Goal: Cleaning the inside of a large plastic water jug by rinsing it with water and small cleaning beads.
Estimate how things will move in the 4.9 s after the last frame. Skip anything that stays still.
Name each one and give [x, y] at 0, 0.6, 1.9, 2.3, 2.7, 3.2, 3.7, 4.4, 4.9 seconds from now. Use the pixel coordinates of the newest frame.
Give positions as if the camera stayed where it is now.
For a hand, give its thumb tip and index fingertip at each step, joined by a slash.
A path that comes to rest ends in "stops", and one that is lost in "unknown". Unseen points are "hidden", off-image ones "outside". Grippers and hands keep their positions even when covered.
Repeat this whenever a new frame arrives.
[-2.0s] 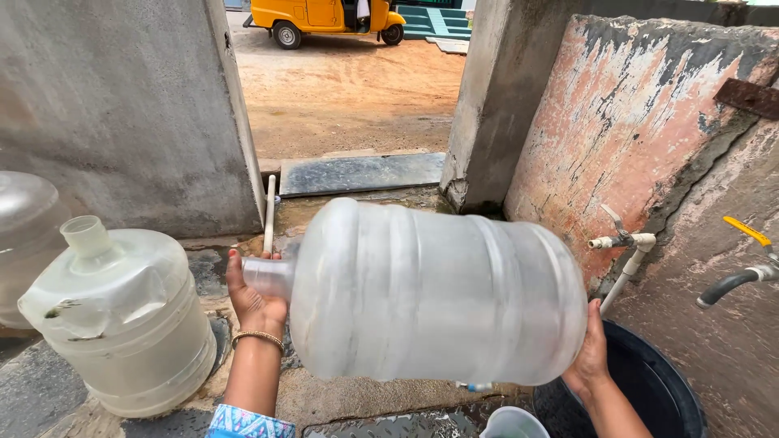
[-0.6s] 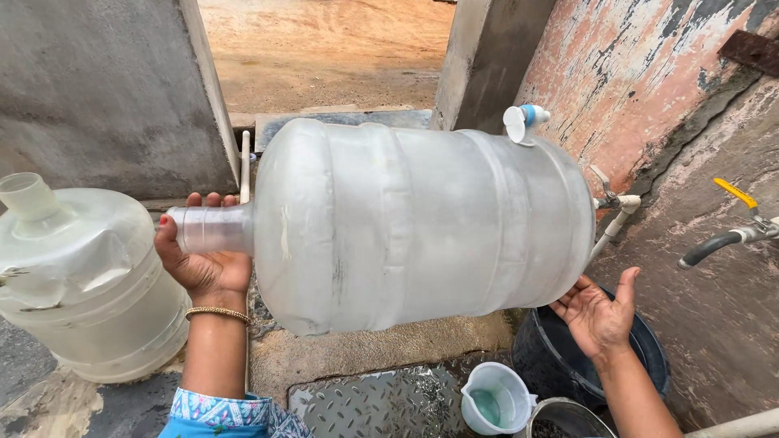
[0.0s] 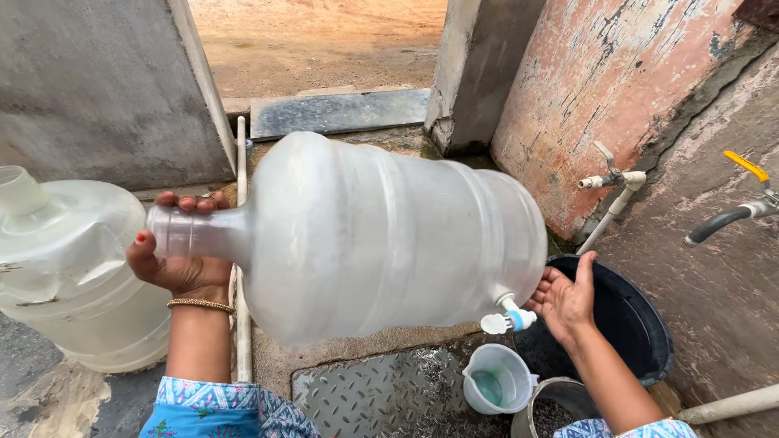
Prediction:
large translucent water jug with blue-white spigot: [387, 240] [382, 277] [364, 329] [403, 234] [370, 309] [377, 284] [389, 221] [405, 218] [392, 267]
left hand: [160, 218]/[175, 194] [213, 209]/[214, 207] [209, 216]/[208, 216] [177, 214]/[186, 201] [216, 220]/[213, 222] [205, 213]/[206, 216] [167, 207]/[174, 197] [182, 202]/[195, 182] [217, 212]/[219, 201]
right hand: [581, 257]/[519, 276] [535, 280]/[505, 292] [509, 301]/[476, 338] [598, 257]/[529, 262] [527, 288]/[487, 314] [545, 279]/[491, 298] [596, 255]/[521, 261] [590, 243]/[526, 252] [553, 263]/[518, 285]

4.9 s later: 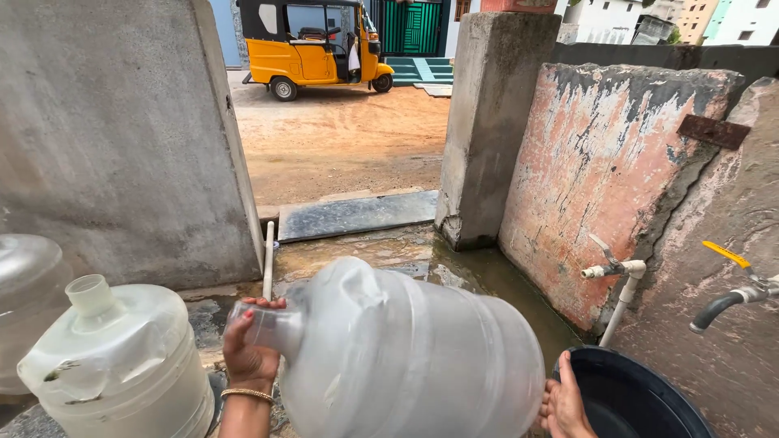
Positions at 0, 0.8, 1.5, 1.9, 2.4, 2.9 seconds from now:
large translucent water jug with blue-white spigot: [408, 361] [381, 340] [373, 349] [357, 374] [348, 377] [385, 385]
left hand: [253, 310]/[255, 301] [197, 315]/[209, 296] [219, 311]/[220, 298] [251, 315]/[256, 303] [378, 354]/[372, 338] [404, 342]/[404, 336]
right hand: [565, 355]/[535, 379] [554, 335]/[512, 360] [526, 353]/[503, 378] [484, 386]/[478, 394] [464, 417]/[476, 420] [447, 409]/[465, 398]

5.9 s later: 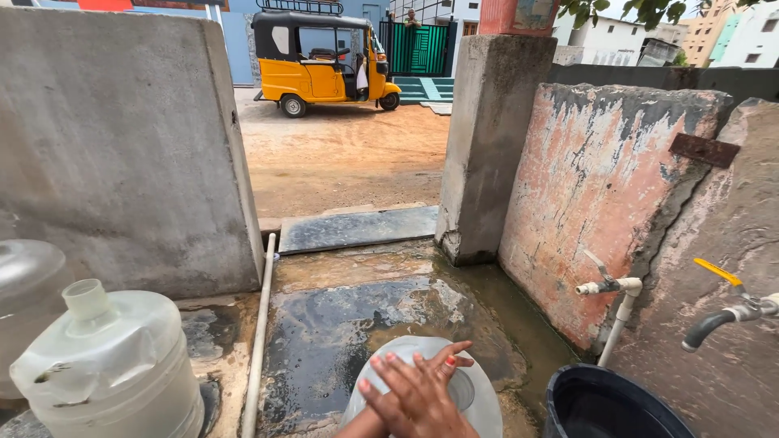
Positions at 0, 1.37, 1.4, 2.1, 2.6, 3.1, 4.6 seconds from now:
large translucent water jug with blue-white spigot: [426, 399] [495, 385] [492, 386] [468, 391] [440, 391] [439, 389] [430, 351]
left hand: [457, 374]/[466, 350] [362, 348]/[368, 376] [364, 349]/[368, 375] [386, 351]/[350, 366] [364, 353]/[333, 366] [362, 349]/[331, 363] [347, 321]/[312, 325]

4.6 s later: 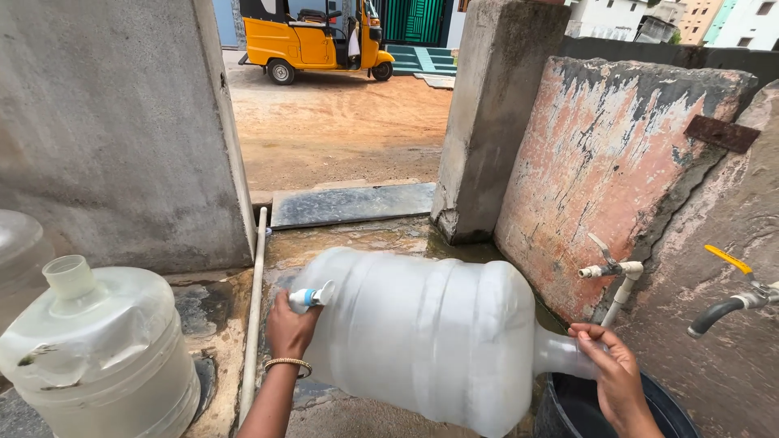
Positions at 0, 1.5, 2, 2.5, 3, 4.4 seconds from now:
large translucent water jug with blue-white spigot: [416, 337] [388, 368] [386, 340] [397, 356] [397, 356] [413, 368]
left hand: [331, 306]/[294, 309] [317, 314]/[267, 312] [295, 309]/[258, 285] [300, 316]/[278, 315] [303, 310]/[278, 331] [329, 324]/[298, 351]
right hand: [578, 336]/[567, 337] [526, 370]/[529, 394] [536, 359]/[537, 377] [545, 356]/[546, 372] [538, 352]/[544, 368] [571, 362]/[564, 366]

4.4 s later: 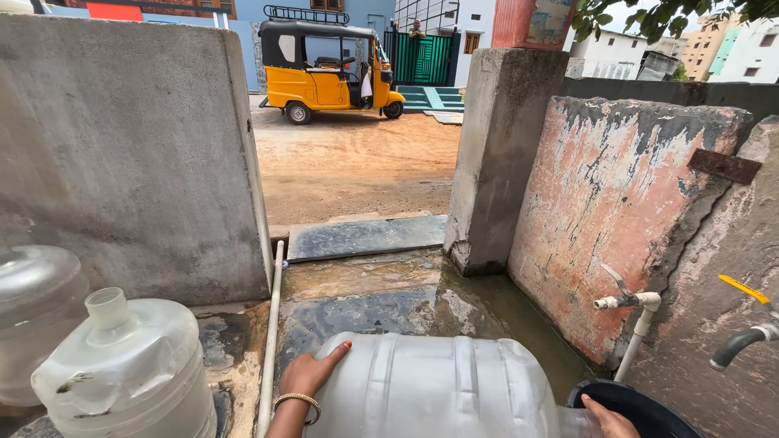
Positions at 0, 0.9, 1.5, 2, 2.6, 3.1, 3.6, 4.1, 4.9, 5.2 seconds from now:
large translucent water jug with blue-white spigot: [432, 393] [421, 389] [420, 393] [418, 394] [426, 398] [425, 398] [421, 403] [464, 376] [414, 413] [452, 360]
left hand: [350, 345]/[319, 372] [340, 342]/[310, 367] [340, 345]/[310, 372] [339, 346]/[310, 372] [341, 339]/[308, 357] [343, 344]/[310, 369] [338, 345]/[306, 370] [368, 340]/[337, 331] [304, 327]/[297, 343] [289, 311]/[330, 319]
right hand: [596, 391]/[589, 396] [572, 390]/[572, 408] [564, 398]/[576, 420] [561, 400]/[578, 421] [578, 391]/[589, 416] [570, 395]/[591, 422] [566, 399]/[590, 421] [639, 379]/[623, 393] [579, 415]/outside [622, 371]/[607, 399]

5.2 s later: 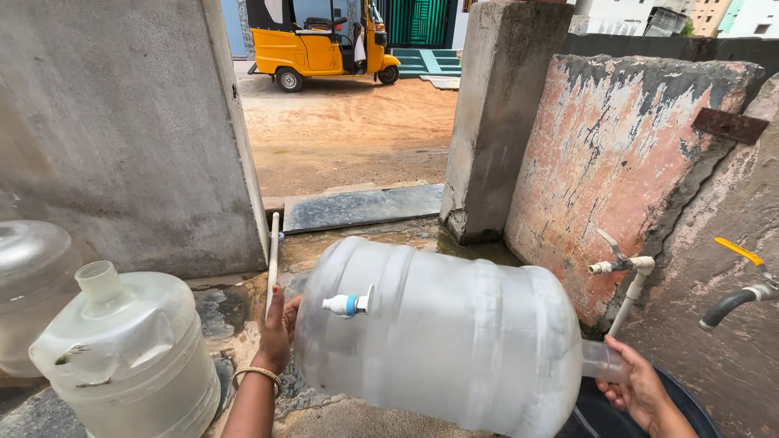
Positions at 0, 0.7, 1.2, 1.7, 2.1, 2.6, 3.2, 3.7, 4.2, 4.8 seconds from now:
large translucent water jug with blue-white spigot: [441, 336] [434, 364] [444, 340] [438, 339] [435, 339] [432, 330] [431, 333] [425, 338] [425, 337] [424, 374]
left hand: [279, 292]/[321, 300] [319, 301]/[322, 310] [340, 305]/[309, 312] [339, 301]/[309, 306] [334, 297]/[304, 297] [336, 298]/[306, 287] [336, 297]/[305, 289] [335, 298]/[305, 291] [332, 299]/[302, 289] [334, 311]/[311, 318]
right hand: [605, 342]/[590, 369] [591, 366]/[588, 394] [596, 346]/[584, 360] [603, 340]/[589, 362] [609, 339]/[581, 362] [597, 354]/[574, 360] [596, 352]/[575, 363] [588, 357]/[570, 374] [593, 358]/[577, 373] [579, 378]/[573, 402]

